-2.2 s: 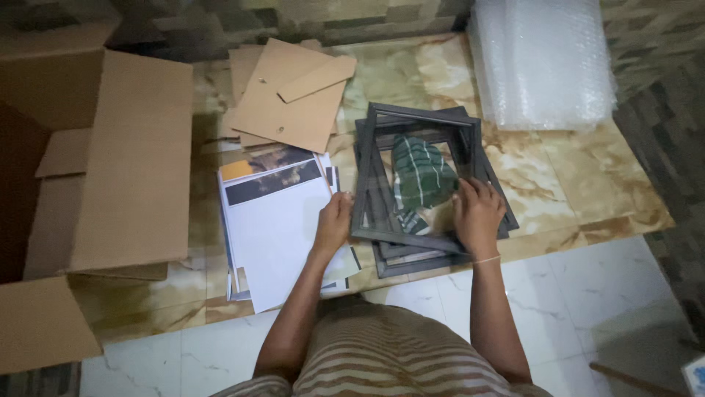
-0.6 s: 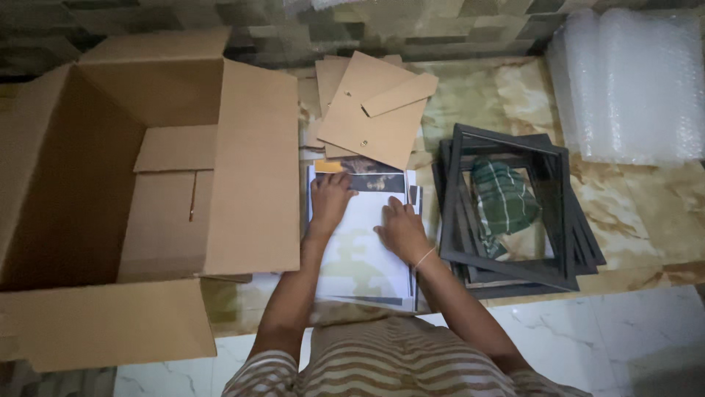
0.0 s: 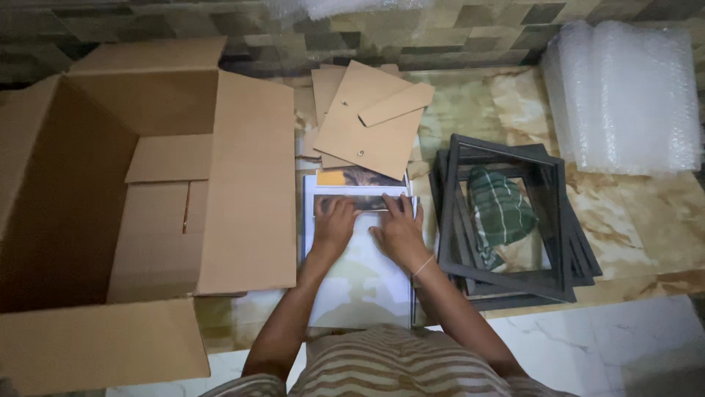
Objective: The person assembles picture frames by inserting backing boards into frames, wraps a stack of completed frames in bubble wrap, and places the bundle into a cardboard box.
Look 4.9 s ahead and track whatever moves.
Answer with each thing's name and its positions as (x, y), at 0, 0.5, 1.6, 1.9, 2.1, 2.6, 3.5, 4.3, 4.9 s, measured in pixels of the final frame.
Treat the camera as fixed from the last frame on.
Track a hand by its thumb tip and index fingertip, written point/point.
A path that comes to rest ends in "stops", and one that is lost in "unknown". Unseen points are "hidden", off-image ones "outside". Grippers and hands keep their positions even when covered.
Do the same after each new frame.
white photo print with dark strip: (361, 259) (366, 251) (380, 228) (405, 238) (429, 244) (471, 235) (516, 216) (518, 215) (525, 213)
left hand: (361, 212)/(353, 208) (337, 199)/(329, 191) (338, 185)/(339, 185) (365, 199)/(362, 187) (385, 219)/(382, 198) (422, 221)/(422, 206) (476, 218)/(473, 199) (475, 210)/(476, 195) (373, 179)/(373, 177)
right hand: (373, 232)/(384, 216) (394, 213)/(398, 212) (441, 178)/(435, 181) (471, 198)/(469, 199) (502, 213)/(509, 209) (529, 219)/(534, 210) (557, 204)/(558, 197) (543, 213)/(543, 198) (534, 227)/(527, 212)

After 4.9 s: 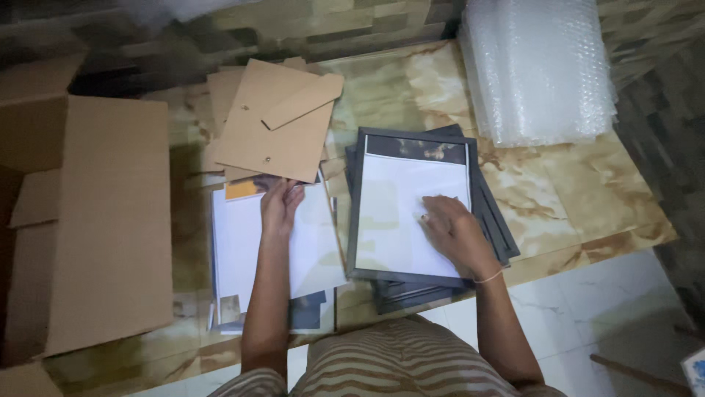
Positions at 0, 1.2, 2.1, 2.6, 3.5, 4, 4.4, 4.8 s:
brown backing board with stand: (277, 120) (259, 186) (306, 192) (327, 196) (332, 190) (328, 190) stops
left hand: (285, 182)/(287, 179) (272, 242)/(270, 244) (248, 241)/(251, 227) (270, 246)/(273, 228) (272, 224)/(276, 209) stops
right hand: (426, 218)/(421, 202) (284, 241)/(289, 224) (349, 225)/(371, 199) (266, 197)/(266, 180) (282, 165)/(290, 163) (276, 165)/(287, 164) (287, 162)/(294, 164) (293, 173)/(281, 166)

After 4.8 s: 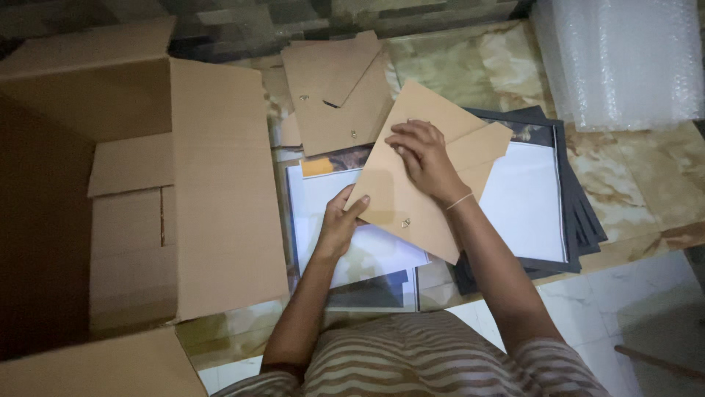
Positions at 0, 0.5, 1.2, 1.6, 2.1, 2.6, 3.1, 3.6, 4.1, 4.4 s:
black picture frame: (512, 190) (512, 190) (512, 190) (512, 190) (512, 190) (502, 186) (537, 180) (577, 178) stops
brown backing board with stand: (426, 171) (427, 175) (446, 197) (486, 225) (522, 229) (553, 232) (599, 246) (582, 236) (570, 218) (538, 198)
left hand: (369, 198)/(368, 184) (371, 200)/(371, 185) (375, 205)/(378, 194) (412, 232)/(418, 220) (479, 157)/(479, 149) (511, 119)/(509, 112) (558, 166)/(571, 150) (559, 169)/(544, 156) (534, 144)/(533, 156) (503, 144)/(502, 141)
right hand: (400, 148)/(387, 140) (392, 142)/(394, 143) (482, 163)/(493, 142) (567, 192)/(585, 176) (606, 186)/(623, 166) (622, 176)/(635, 157) (664, 180)/(675, 166) (638, 173)/(653, 154) (644, 166)/(660, 150) (636, 153)/(638, 138)

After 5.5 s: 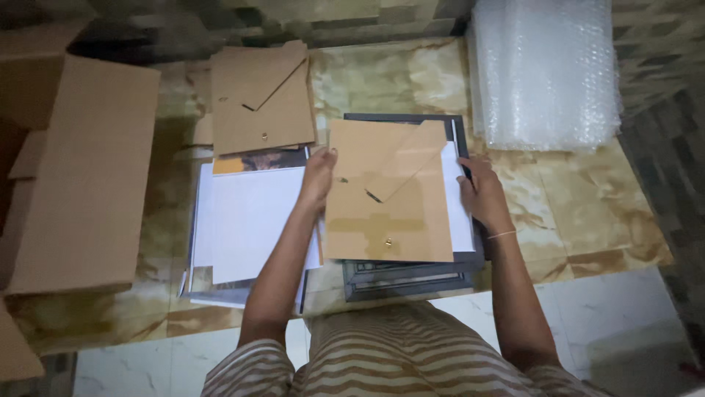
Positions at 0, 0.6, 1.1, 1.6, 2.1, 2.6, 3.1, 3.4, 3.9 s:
brown backing board with stand: (389, 190) (406, 184) (422, 186) (406, 185) (410, 185) (412, 185) (409, 180) (401, 186) (396, 184)
left hand: (332, 151)/(336, 148) (344, 155)/(350, 151) (343, 158)/(339, 147) (343, 169)/(341, 154) (353, 173)/(352, 156) (362, 177)/(359, 159) (357, 167)/(338, 154) (363, 199)/(332, 170) (360, 201)/(326, 171)
right hand: (462, 177)/(460, 157) (441, 151)/(458, 122) (459, 145)/(470, 123) (433, 147)/(455, 124) (443, 149)/(463, 124) (444, 144)/(463, 123) (438, 142)/(457, 124) (427, 152)/(446, 126) (414, 169)/(438, 127)

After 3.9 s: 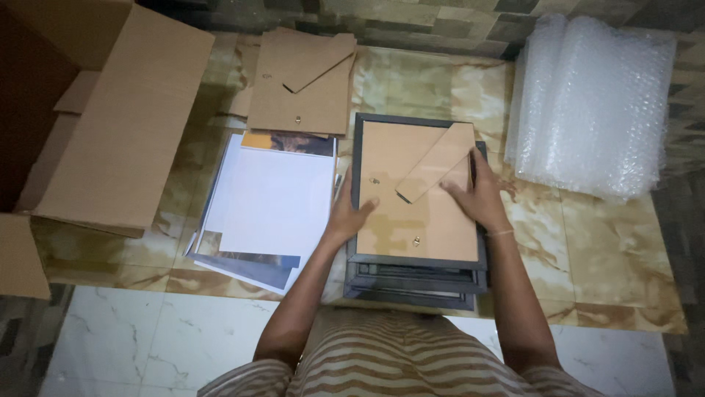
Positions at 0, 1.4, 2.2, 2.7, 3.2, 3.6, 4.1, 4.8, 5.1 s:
left hand: (378, 200)/(351, 164) (379, 209)/(351, 180) (433, 203)/(432, 176) (427, 201)/(428, 174) stops
right hand: (439, 179)/(472, 143) (459, 196)/(468, 177) (444, 147)/(445, 137) (419, 131)/(420, 116) (422, 134)/(416, 122) (421, 132)/(416, 122) (419, 134)/(418, 123) (415, 138)/(416, 129) (415, 137)/(415, 130)

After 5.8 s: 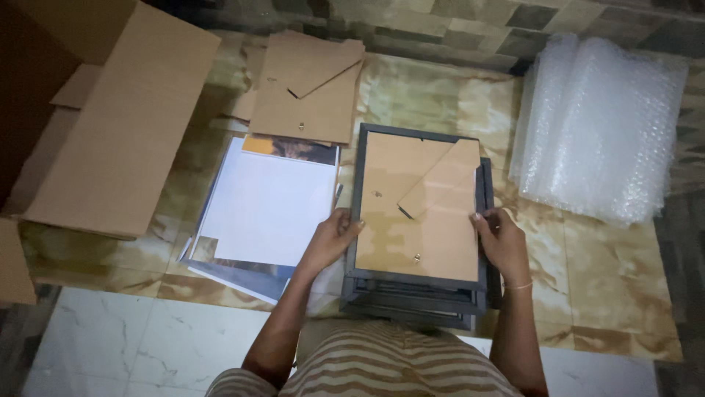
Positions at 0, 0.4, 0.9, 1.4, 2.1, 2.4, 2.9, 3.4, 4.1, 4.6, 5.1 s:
bubble wrap sheet: (608, 130) (608, 130) (608, 130) (616, 130) (544, 126) (523, 142) (518, 160) (421, 203) (361, 211) (347, 205) (346, 203)
left hand: (359, 223)/(351, 214) (357, 221)/(350, 219) (357, 222)/(351, 211) (361, 219)/(343, 196) (433, 182)/(435, 173) (480, 153)/(477, 144) (441, 159)/(442, 167) (337, 198)/(327, 176) (304, 219)/(301, 204) (287, 265)/(265, 216) (283, 244)/(282, 238)
right hand: (475, 215)/(483, 215) (468, 218)/(481, 216) (575, 189)/(588, 205) (578, 174)/(589, 186) (471, 198)/(481, 189) (446, 211)/(463, 228) (554, 194)/(590, 178) (483, 212)/(516, 182) (360, 263)/(352, 258) (438, 227)/(481, 218) (470, 214)/(498, 214)

